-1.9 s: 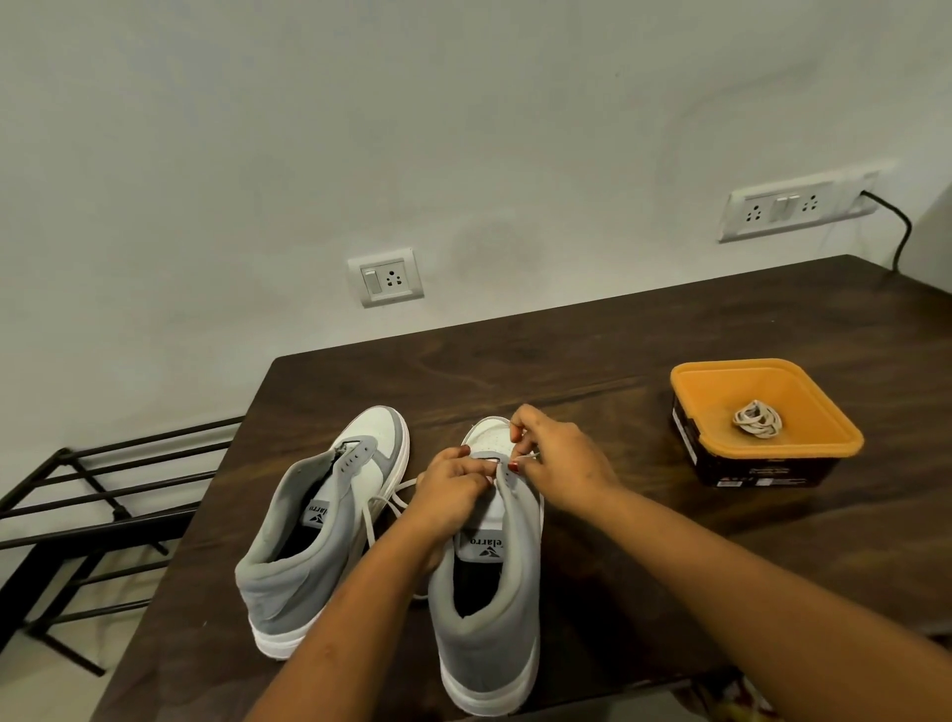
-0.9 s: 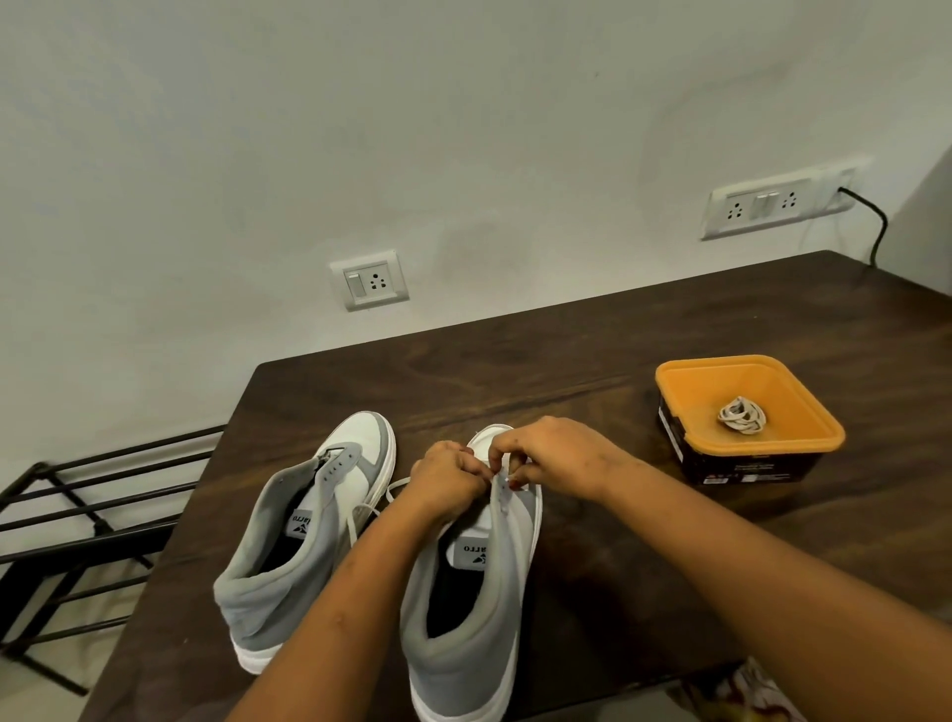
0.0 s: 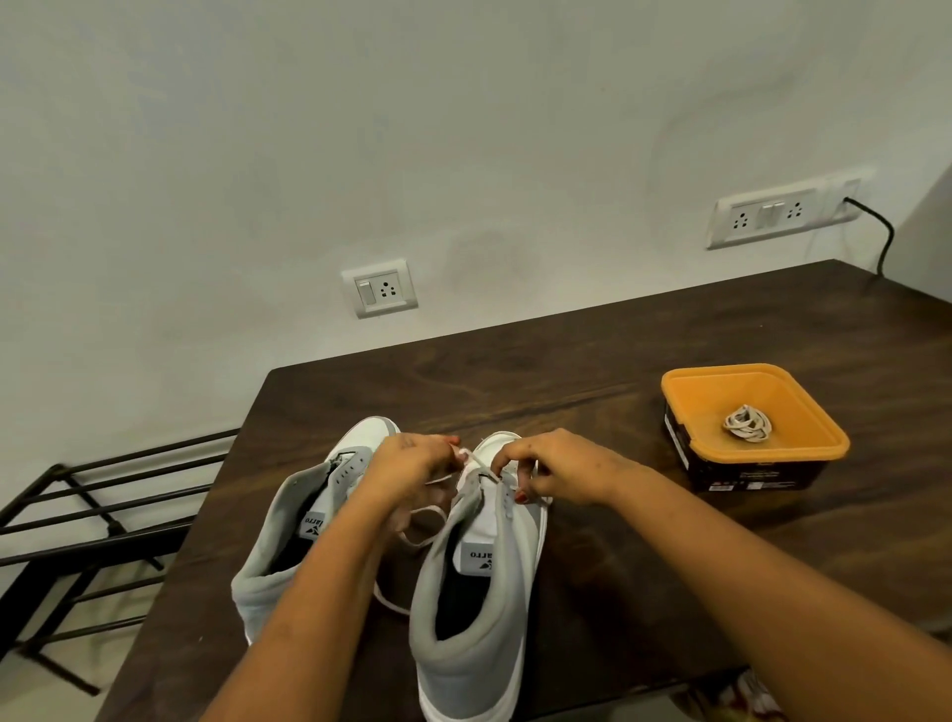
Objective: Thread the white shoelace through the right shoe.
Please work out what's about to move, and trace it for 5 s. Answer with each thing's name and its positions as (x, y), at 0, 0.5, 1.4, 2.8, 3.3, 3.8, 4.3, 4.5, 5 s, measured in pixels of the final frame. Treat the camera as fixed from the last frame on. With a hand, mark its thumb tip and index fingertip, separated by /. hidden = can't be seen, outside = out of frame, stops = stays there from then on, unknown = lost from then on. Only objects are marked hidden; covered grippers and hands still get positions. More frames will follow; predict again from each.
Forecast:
white shoelace: (443, 479) (475, 474) (419, 484) (519, 484) (483, 479) (547, 426) (583, 562) (570, 552) (563, 539)
left hand: (459, 453)/(469, 449) (466, 440)/(471, 453) (361, 407)/(369, 408) (449, 398)/(469, 413) (417, 409)/(441, 409) (480, 454)/(494, 460) (516, 399)/(533, 409) (452, 404)/(465, 396) (495, 434)/(506, 434)
right hand: (526, 482)/(491, 476) (518, 490)/(490, 479) (515, 496)/(488, 481) (538, 428)/(533, 417) (544, 478)/(554, 494) (594, 334)/(567, 355) (489, 467)/(462, 378) (503, 402)/(491, 414) (524, 389)/(502, 391)

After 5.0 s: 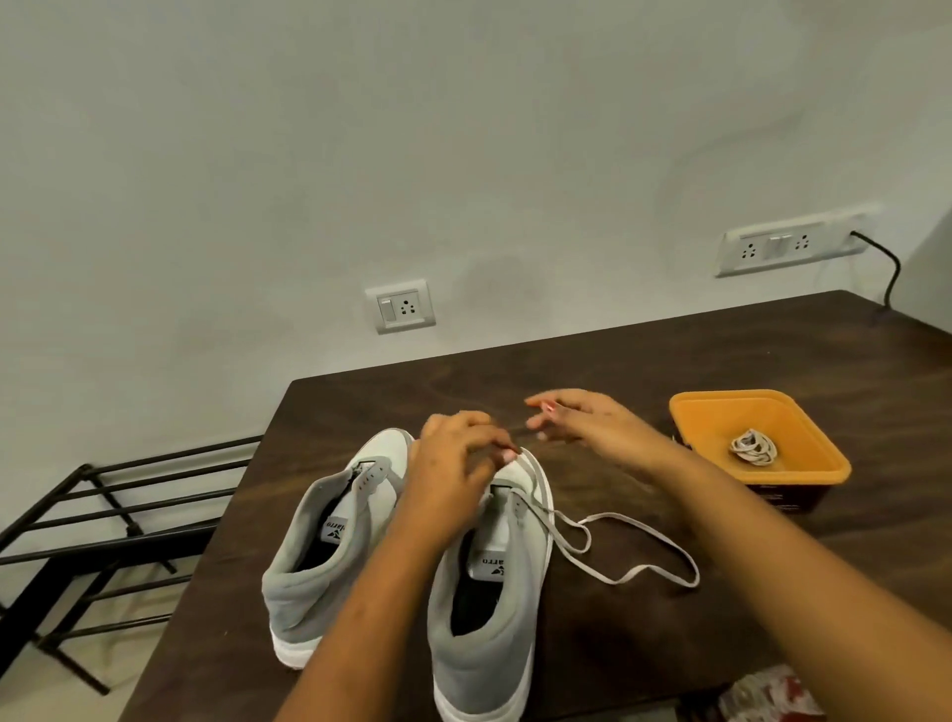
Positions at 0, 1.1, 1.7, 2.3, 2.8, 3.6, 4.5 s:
white shoelace: (573, 548) (576, 558) (614, 512) (605, 512) stops
grey and white sneaker: (489, 582) (485, 581) (483, 583) (470, 588) (476, 586) stops
left hand: (511, 447)/(522, 447) (453, 507)/(479, 504) (457, 511)/(484, 502) (450, 507)/(478, 499) (453, 509)/(480, 502) (457, 523)/(487, 518) (451, 524)/(487, 516)
right hand: (539, 405)/(518, 407) (503, 476)/(486, 483) (490, 474)/(492, 463) (489, 485)/(504, 483) (499, 482)/(494, 474) (502, 494)/(509, 482) (508, 497)/(512, 481)

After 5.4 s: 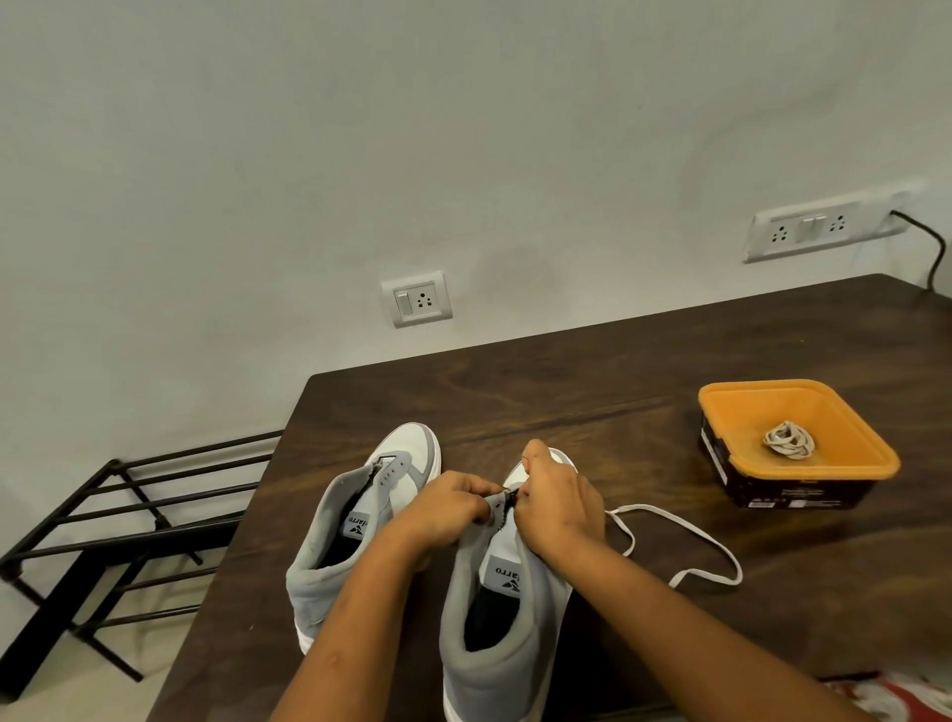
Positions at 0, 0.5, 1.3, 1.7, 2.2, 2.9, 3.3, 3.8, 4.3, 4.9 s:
white shoelace: (637, 508) (630, 508) (476, 469) (598, 562) (467, 468) (504, 492) (576, 479) (561, 482) (568, 481) (585, 422)
left hand: (478, 523)/(514, 512) (501, 494)/(510, 489) (390, 420)/(401, 409) (503, 485)/(489, 492) (340, 398)/(344, 390) (423, 522)/(411, 507) (567, 487)/(561, 455) (552, 481)/(573, 445) (539, 509)/(524, 510) (567, 480)/(554, 435)
right hand: (533, 482)/(530, 467) (521, 488)/(531, 479) (522, 508)/(515, 482) (504, 516)/(510, 491) (514, 523)/(524, 477) (575, 564)/(582, 552) (546, 414)/(549, 446) (572, 523)/(542, 471) (566, 483)/(562, 481) (593, 424)/(564, 426)

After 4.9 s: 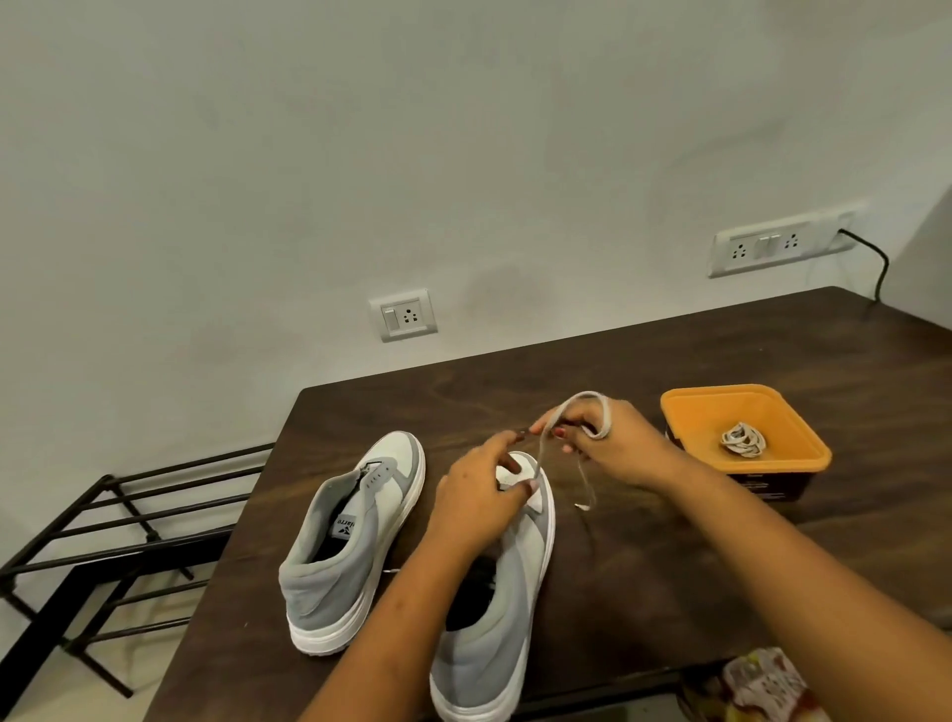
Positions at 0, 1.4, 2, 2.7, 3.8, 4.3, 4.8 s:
white shoelace: (550, 424) (568, 573) (415, 584) (417, 583) (434, 507) (432, 461) (400, 490)
left hand: (535, 477)/(525, 438) (478, 502)/(475, 485) (460, 509)/(477, 507) (465, 490)/(481, 505) (411, 449)/(425, 450) (361, 400)/(369, 398) (234, 417)/(242, 419)
right hand: (557, 426)/(531, 428) (527, 481)/(515, 489) (497, 492)/(479, 497) (491, 504)/(486, 487) (487, 502)/(475, 493) (489, 507)/(473, 499) (487, 507)/(471, 502)

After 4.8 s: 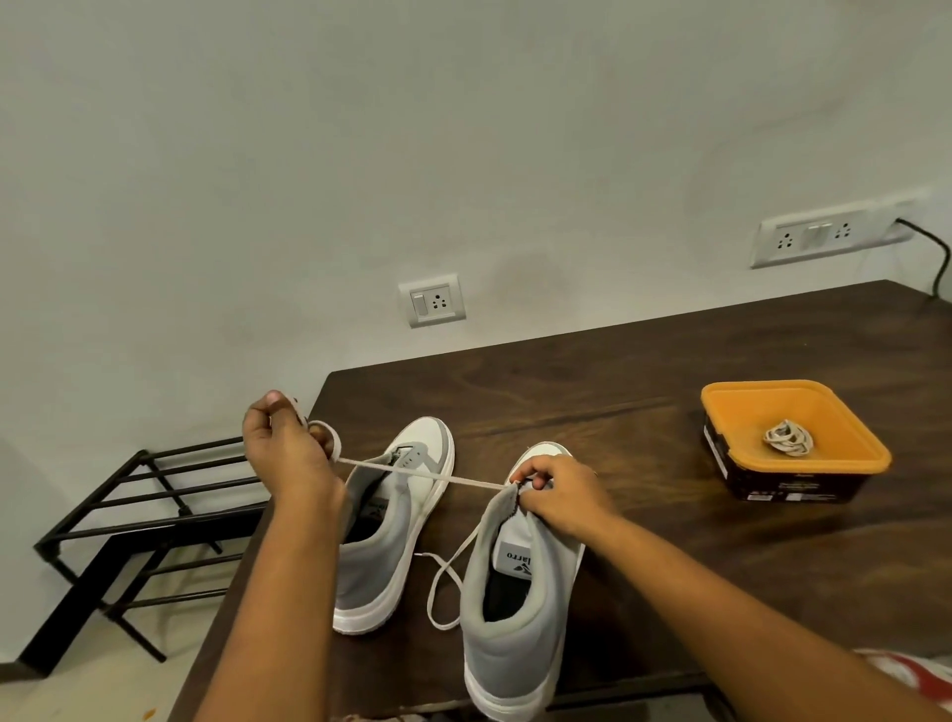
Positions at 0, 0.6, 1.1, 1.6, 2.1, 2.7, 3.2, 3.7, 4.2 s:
white shoelace: (439, 476) (453, 534) (508, 497) (481, 527) (467, 561) (466, 525) (509, 397) (499, 449) (492, 467)
left hand: (278, 397)/(287, 398) (435, 489)/(440, 495) (476, 501)/(475, 498) (505, 461)/(503, 491) (507, 504)/(506, 515) (463, 428)/(468, 445) (502, 394)/(515, 399) (487, 405)/(522, 402) (480, 425)/(510, 430)
right hand: (524, 497)/(508, 492) (529, 498)/(514, 493) (575, 462)/(549, 460) (556, 512)/(544, 496) (548, 515)/(539, 502) (509, 541)/(539, 521) (534, 454)/(507, 433) (518, 470)/(531, 444) (517, 472)/(527, 498)

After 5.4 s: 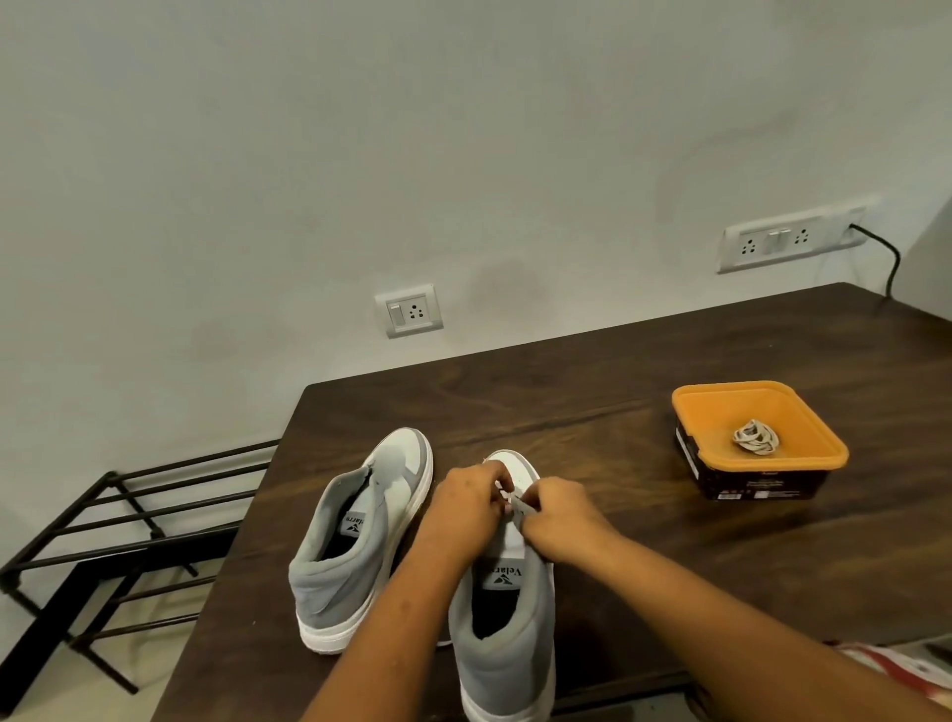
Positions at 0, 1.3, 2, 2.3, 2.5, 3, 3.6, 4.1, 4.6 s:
white shoelace: (506, 494) (509, 502) (515, 506) (516, 501) (513, 491) (509, 494) (565, 446) (514, 495) (552, 444)
left hand: (497, 496)/(508, 485) (508, 489)/(507, 490) (503, 489)/(512, 493) (506, 490)/(512, 488) (496, 486)/(503, 465) (498, 501)/(506, 476) (496, 486)/(506, 469) (493, 489)/(505, 475) (493, 492)/(501, 481)
right hand: (529, 520)/(523, 525) (539, 529)/(514, 521) (526, 531)/(512, 522) (528, 499)/(521, 509) (525, 504)/(519, 510) (530, 496)/(517, 502) (630, 363)/(624, 351) (525, 483)/(527, 492) (583, 364)/(563, 378)

